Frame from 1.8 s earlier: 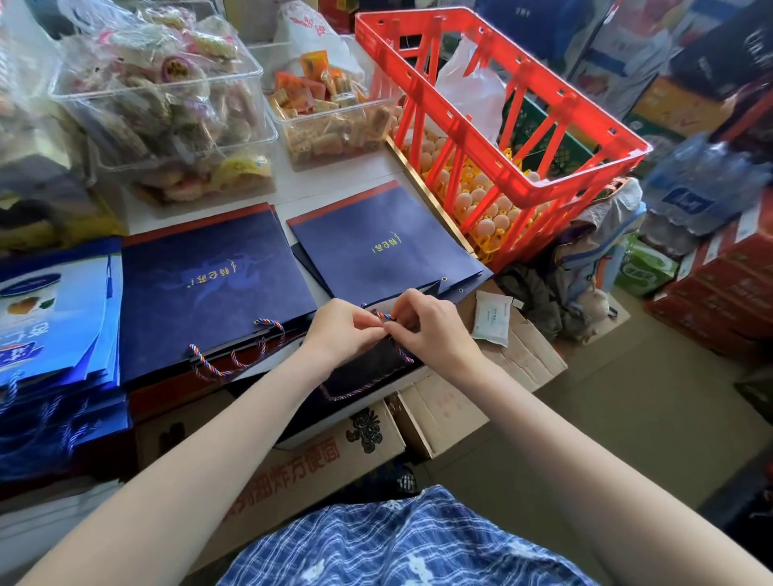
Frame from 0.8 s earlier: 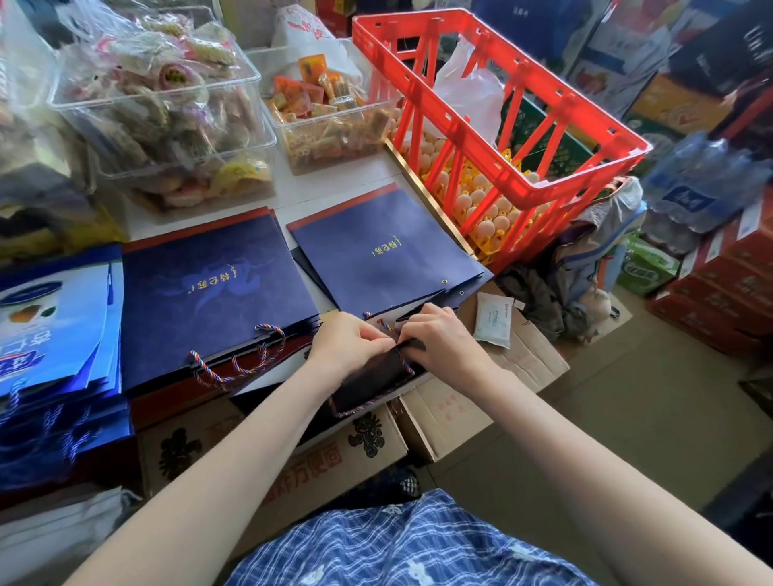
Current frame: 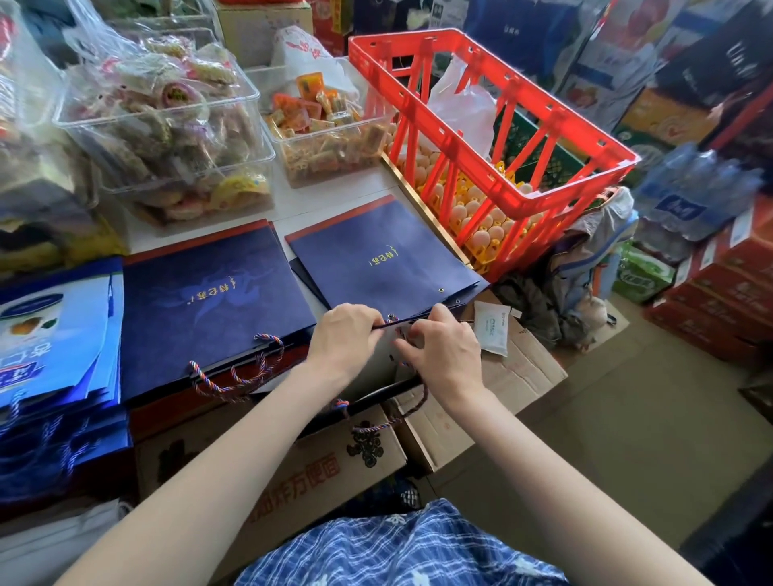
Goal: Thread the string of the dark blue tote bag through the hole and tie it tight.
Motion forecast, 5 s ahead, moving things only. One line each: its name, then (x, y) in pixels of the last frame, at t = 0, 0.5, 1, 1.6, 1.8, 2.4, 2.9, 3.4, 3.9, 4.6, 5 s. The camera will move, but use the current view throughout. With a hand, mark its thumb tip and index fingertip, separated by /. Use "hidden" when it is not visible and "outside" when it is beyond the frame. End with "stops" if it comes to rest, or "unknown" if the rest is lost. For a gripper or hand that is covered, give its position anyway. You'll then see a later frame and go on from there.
dark blue paper tote bag with striped cord handles: (360, 381) (361, 372) (354, 377) (354, 379) (357, 378) (350, 376) (345, 377) (354, 392) (365, 398) (357, 378) (354, 378)
left hand: (385, 318)/(381, 313) (382, 321)/(368, 326) (388, 322)/(384, 328) (383, 333)/(382, 326) (382, 328)/(382, 323) (387, 324)/(387, 320) (366, 293)/(361, 302) (383, 329)/(383, 330) (379, 304)/(372, 311) (330, 340)/(324, 342) (302, 353)/(307, 344)
right hand: (397, 332)/(410, 329) (393, 321)/(403, 325) (395, 333)/(394, 327) (388, 322)/(390, 319) (399, 322)/(389, 321) (395, 320)/(393, 307) (385, 329)/(393, 306) (393, 341)/(390, 310) (417, 346)/(399, 334) (343, 329)/(351, 333) (344, 334)/(352, 340)

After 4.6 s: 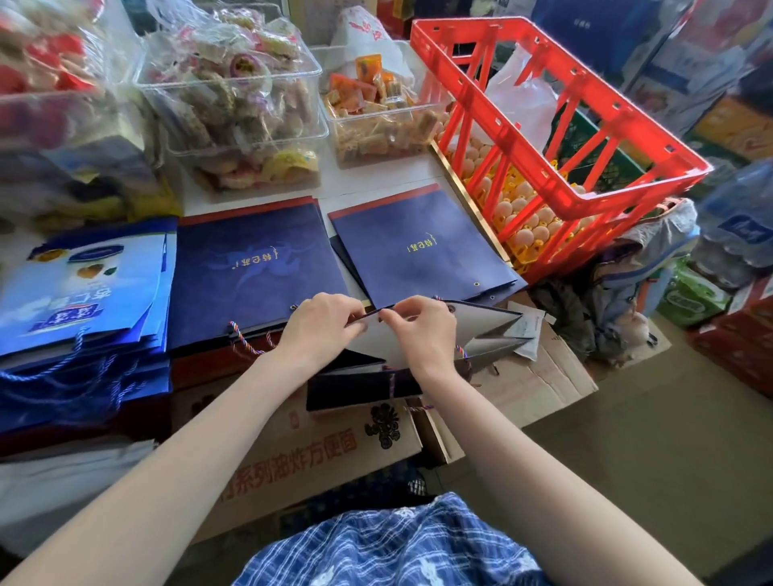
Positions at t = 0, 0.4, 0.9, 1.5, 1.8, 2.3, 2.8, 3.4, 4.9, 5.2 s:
left hand: (367, 316)/(360, 318) (339, 325)/(345, 317) (371, 297)/(351, 310) (363, 315)/(357, 307) (359, 313)/(359, 307) (366, 309)/(364, 306) (350, 288)/(347, 278) (352, 275)/(353, 287) (377, 359)/(358, 292) (368, 334)/(360, 298)
right hand: (380, 307)/(387, 312) (381, 312)/(389, 318) (368, 315)/(384, 317) (372, 314)/(365, 308) (376, 311)/(368, 307) (378, 304)/(367, 301) (366, 315)/(374, 295) (383, 326)/(384, 295) (445, 353)/(465, 369) (425, 344)/(430, 344)

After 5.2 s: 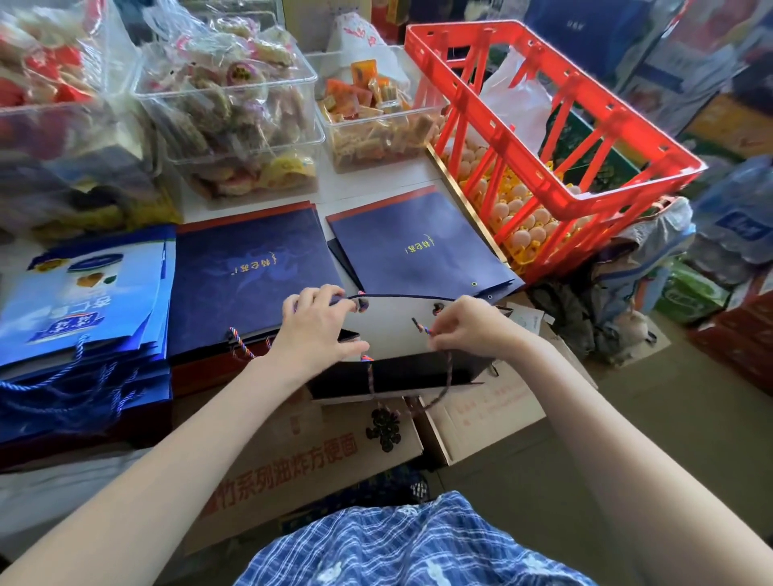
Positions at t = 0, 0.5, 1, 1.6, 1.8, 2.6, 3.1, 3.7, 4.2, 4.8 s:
dark blue paper tote bag with striped cord handles: (396, 350) (412, 347) (405, 342) (404, 347) (404, 347) (408, 347) (405, 347) (404, 340) (402, 337) (386, 340)
left hand: (367, 336)/(359, 300) (451, 302)/(452, 323) (430, 305)/(418, 308) (426, 313)/(421, 316) (426, 311)/(421, 313) (432, 313)/(429, 314) (432, 308)/(427, 309) (406, 313)/(409, 306) (442, 327)/(440, 340) (428, 331)/(431, 343)
right hand: (424, 345)/(428, 345) (452, 301)/(444, 303) (437, 316)/(432, 312) (432, 315)/(428, 314) (431, 314)/(429, 310) (434, 311)/(431, 307) (426, 318)/(431, 301) (460, 288)/(465, 273) (451, 308)/(449, 288) (435, 330)/(430, 302)

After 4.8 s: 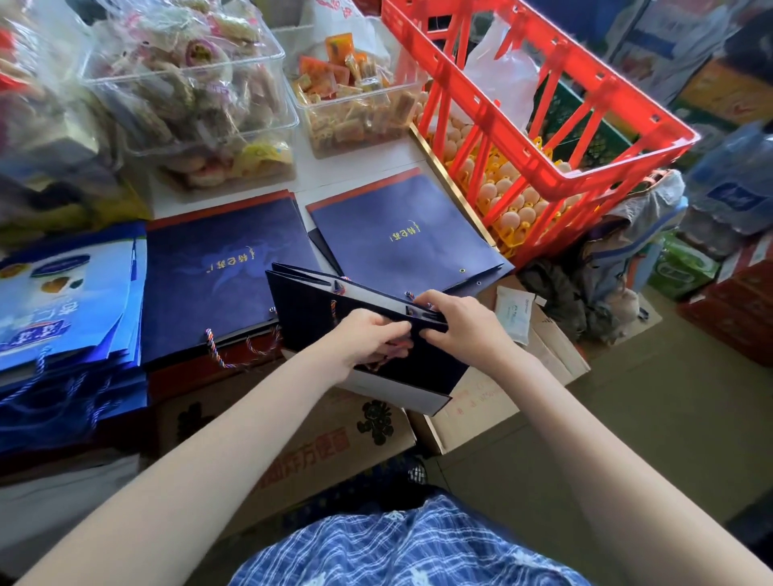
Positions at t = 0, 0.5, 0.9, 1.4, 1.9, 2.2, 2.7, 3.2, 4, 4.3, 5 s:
dark blue paper tote bag with striped cord handles: (368, 338) (366, 341) (364, 355) (388, 345) (406, 350) (403, 336) (422, 336) (413, 341) (399, 337) (399, 333) (414, 304)
left hand: (412, 327)/(415, 339) (396, 343)/(404, 349) (349, 305)/(355, 302) (362, 328)/(351, 280) (406, 310)/(392, 279) (384, 292)/(379, 277) (405, 290)/(406, 278) (414, 282)/(409, 285) (370, 259)/(373, 266) (366, 251)/(373, 265) (360, 272)/(357, 244)
right hand: (420, 325)/(414, 295) (408, 333)/(398, 302) (384, 323)/(382, 303) (433, 269)/(434, 266) (474, 251)/(441, 269) (465, 260)/(489, 230) (479, 229)/(486, 221) (463, 294)/(474, 280) (447, 267)/(449, 294) (451, 245)/(451, 271) (447, 227)/(452, 202)

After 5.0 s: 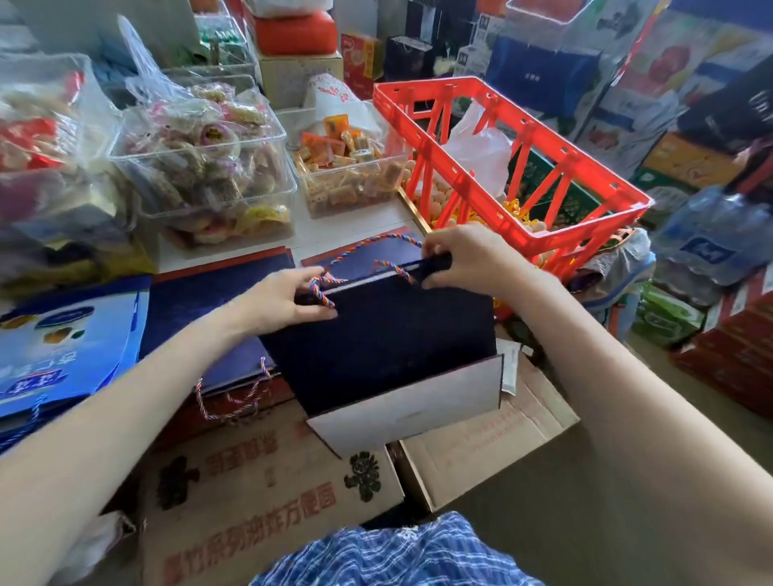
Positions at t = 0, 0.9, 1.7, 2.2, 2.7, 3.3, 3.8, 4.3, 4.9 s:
dark blue paper tote bag with striped cord handles: (393, 350) (310, 329) (230, 272) (243, 303) (238, 316) (221, 317) stops
dark blue paper tote bag with striped cord handles: (362, 251) (362, 251) (362, 251) (362, 251) (362, 251) (362, 251) (429, 275) (420, 301) (411, 302)
left hand: (342, 321)/(339, 296) (271, 391)/(214, 381) (213, 352)/(134, 333) (247, 376)/(204, 366) (230, 381)/(192, 367) (382, 354)/(374, 328) (383, 351)/(381, 335) (318, 383)/(329, 369) (398, 374)/(401, 370)
right hand: (420, 280)/(424, 259) (351, 371)/(393, 334) (274, 337)/(320, 289) (286, 352)/(320, 309) (278, 361)/(311, 321) (421, 352)/(425, 355) (430, 347)/(426, 350) (481, 251)/(478, 254) (424, 338)/(421, 332)

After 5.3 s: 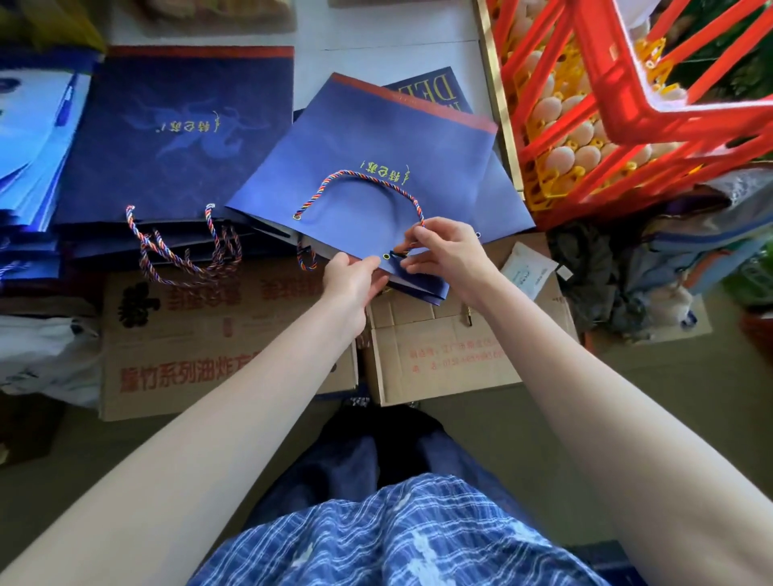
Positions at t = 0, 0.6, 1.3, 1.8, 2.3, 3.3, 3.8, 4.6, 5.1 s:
dark blue paper tote bag with striped cord handles: (374, 184) (372, 187) (370, 186) (379, 168) (424, 34) (387, 275) (392, 259) (381, 275) (376, 286)
left hand: (374, 258)/(373, 251) (379, 250)/(379, 237) (384, 258)/(387, 251) (381, 278)/(383, 235) outside (432, 178)/(429, 197) (401, 200)/(399, 212) (428, 217)/(405, 217) (428, 244)/(410, 246)
right hand: (417, 231)/(412, 240) (400, 235)/(404, 227) (402, 268)/(402, 246) (449, 200)/(442, 201) outside (457, 239)/(458, 231) (572, 164)/(559, 170) (460, 232)/(451, 232) (452, 242)/(469, 225)

